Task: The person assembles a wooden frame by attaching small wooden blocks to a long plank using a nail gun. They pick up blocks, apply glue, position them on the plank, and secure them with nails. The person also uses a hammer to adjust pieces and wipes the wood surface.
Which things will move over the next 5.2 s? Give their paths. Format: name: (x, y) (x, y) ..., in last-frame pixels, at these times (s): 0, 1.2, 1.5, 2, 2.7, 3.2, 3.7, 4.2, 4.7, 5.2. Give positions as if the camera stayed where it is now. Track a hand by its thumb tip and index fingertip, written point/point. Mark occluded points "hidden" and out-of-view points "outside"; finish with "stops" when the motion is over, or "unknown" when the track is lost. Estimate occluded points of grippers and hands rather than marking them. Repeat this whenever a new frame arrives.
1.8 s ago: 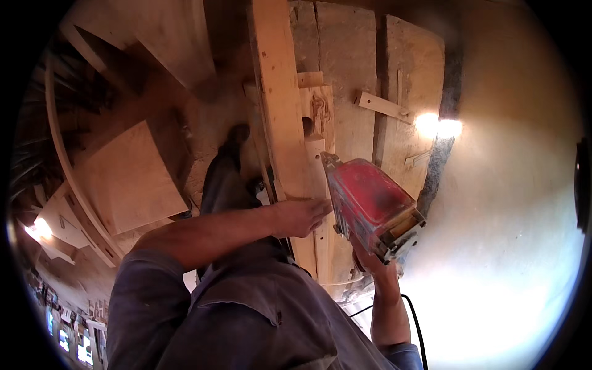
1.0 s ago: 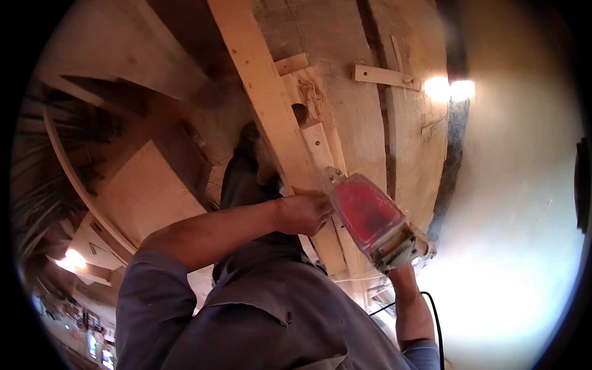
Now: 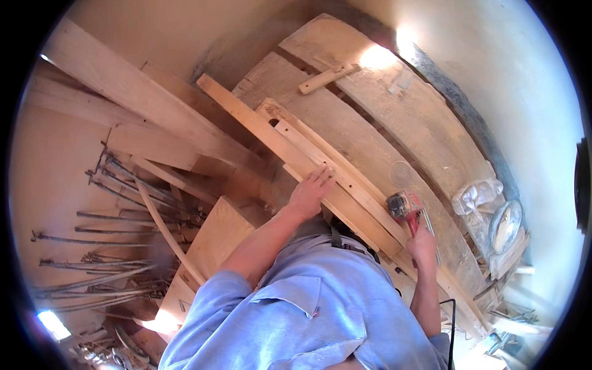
left hand: (316, 199)/(332, 180) (348, 215)/(367, 200) (350, 263)/(369, 259) (413, 312)/(419, 314) (452, 284)/(465, 285) (437, 284)/(451, 282) (451, 306)/(463, 302) (476, 328)/(486, 323) (500, 343)/(511, 333) (515, 325)/(523, 327)
right hand: (413, 239)/(423, 216) (397, 321)/(407, 317) (391, 336)/(399, 332) (374, 350)/(380, 347) (338, 340)/(340, 338) (311, 328)/(313, 325) (344, 361)/(346, 359) (341, 362)/(340, 360) (371, 368)/(370, 367) (447, 340)/(447, 338)

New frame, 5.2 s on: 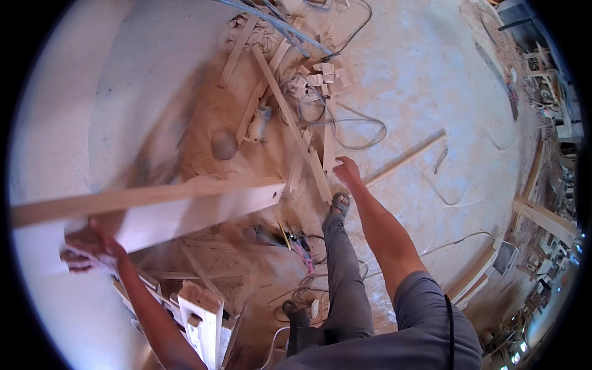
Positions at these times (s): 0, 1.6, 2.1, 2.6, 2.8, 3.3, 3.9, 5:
small wooden block: hidden (300, 103) (328, 206) (240, 368) outside outside outside outside
small wooden block: hidden hidden hidden outside outside (189, 363) (192, 352) (186, 361)
right hand: (334, 169)/(335, 159) (296, 109)/(297, 96) (323, 218)/(324, 198) outside/(234, 356) outside (193, 348)/(190, 343) (195, 339)/(193, 332) (176, 350)/(174, 347)

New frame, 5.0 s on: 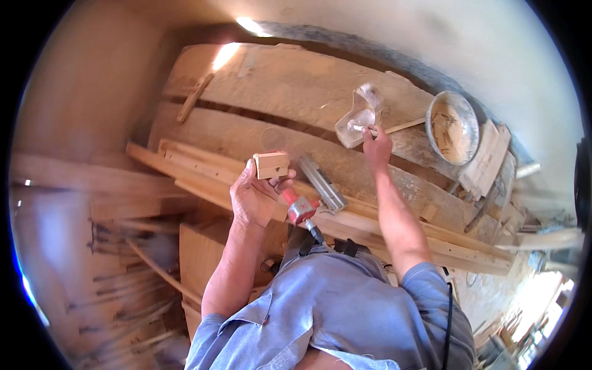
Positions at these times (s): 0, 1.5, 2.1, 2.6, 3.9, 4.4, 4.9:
small wooden block: (271, 165) (279, 114) (321, 113) (330, 121) hidden (233, 142) (233, 142)
small wooden block: (428, 212) (428, 212) (428, 212) (428, 212) (386, 162) (346, 144) (336, 130)
glue brush: (364, 129) (355, 144) (358, 139) (356, 140) (365, 147) (365, 147) (366, 136)
left hand: (248, 161)/(270, 153) (262, 109)/(278, 109) (310, 110)/(316, 110) (326, 119)/(326, 115) (260, 116)/(257, 106) (345, 166)/(337, 133) (334, 150)/(320, 115)
right hand: (365, 129)/(370, 127) (387, 179)/(396, 166) (356, 140)/(364, 133) (356, 144)/(363, 136) (392, 178)/(393, 157) (370, 170)/(377, 162) (364, 142)/(370, 137)

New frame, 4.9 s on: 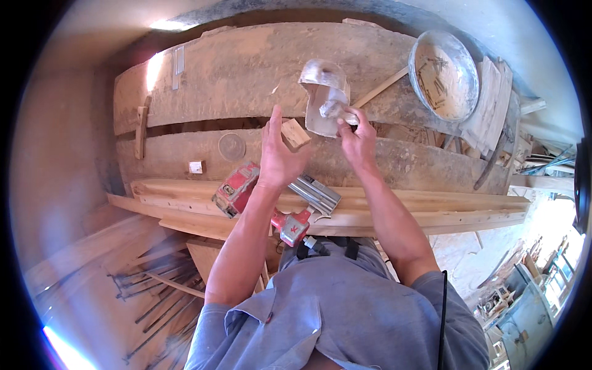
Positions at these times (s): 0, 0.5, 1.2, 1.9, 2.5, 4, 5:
small wooden block: (295, 133) (320, 125) (322, 127) (327, 124) (314, 153) (236, 224) (166, 209)
glue brush: (340, 113) (347, 134) (347, 128) (347, 125) (344, 117) hidden hidden
left hand: (304, 146)/(274, 109) (311, 138)/(293, 95) (315, 139)/(290, 96) (322, 136)/(289, 93) (317, 159)/(266, 119) (199, 214)/(188, 195) (187, 218)/(178, 201)
right hand: (340, 120)/(345, 110) (344, 147)/(351, 133) (341, 137)/(348, 122) (367, 135)/(363, 125) (350, 163)/(363, 136) (244, 235)/(251, 200) (176, 226)/(172, 190)

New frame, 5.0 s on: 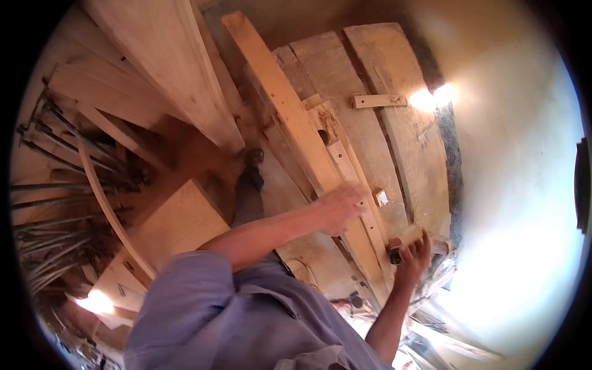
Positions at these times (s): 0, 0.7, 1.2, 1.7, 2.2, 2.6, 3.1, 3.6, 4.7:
small wooden block: (412, 236) (326, 120) (324, 124) (322, 125) (321, 125) (321, 123) (323, 122) (324, 117) (320, 120)
left hand: (345, 221)/(361, 204) (312, 153)/(287, 134) (326, 134)/(285, 120) (323, 135)/(280, 121) (323, 136)/(280, 124) (323, 132)/(281, 122) (317, 133)/(286, 122) (318, 160)/(293, 143) (318, 132)/(280, 126)
right hand: (401, 250)/(421, 230) (335, 133)/(322, 108) (332, 124)/(329, 105) (329, 128)/(326, 114) (331, 129)/(320, 111) (330, 126)/(315, 112) (331, 122)/(317, 110) (328, 117)/(320, 104) (365, 137)/(366, 111)

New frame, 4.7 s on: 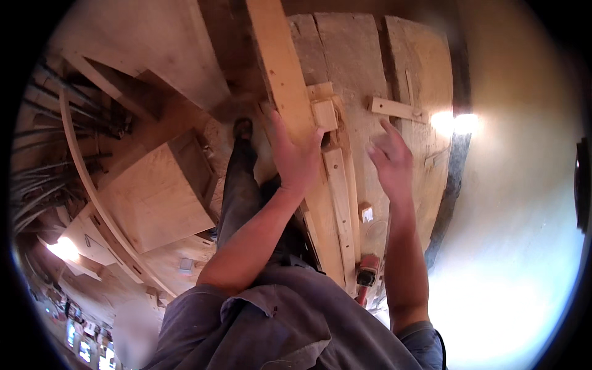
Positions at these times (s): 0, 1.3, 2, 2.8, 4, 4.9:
red pneumatic nail gun: (366, 276) (374, 272) (405, 194) (390, 161) (399, 177) (392, 161)
left hand: (317, 130)/(273, 110) (312, 129)/(321, 87) (318, 129)/(323, 90) (325, 135)/(326, 91) (322, 137)/(325, 92) (325, 144)/(277, 117)
right hand: (371, 150)/(382, 121) (366, 281)/(376, 274) (379, 225)/(383, 211) (376, 203)/(376, 184) (376, 214)/(379, 209) (372, 201)/(371, 199)

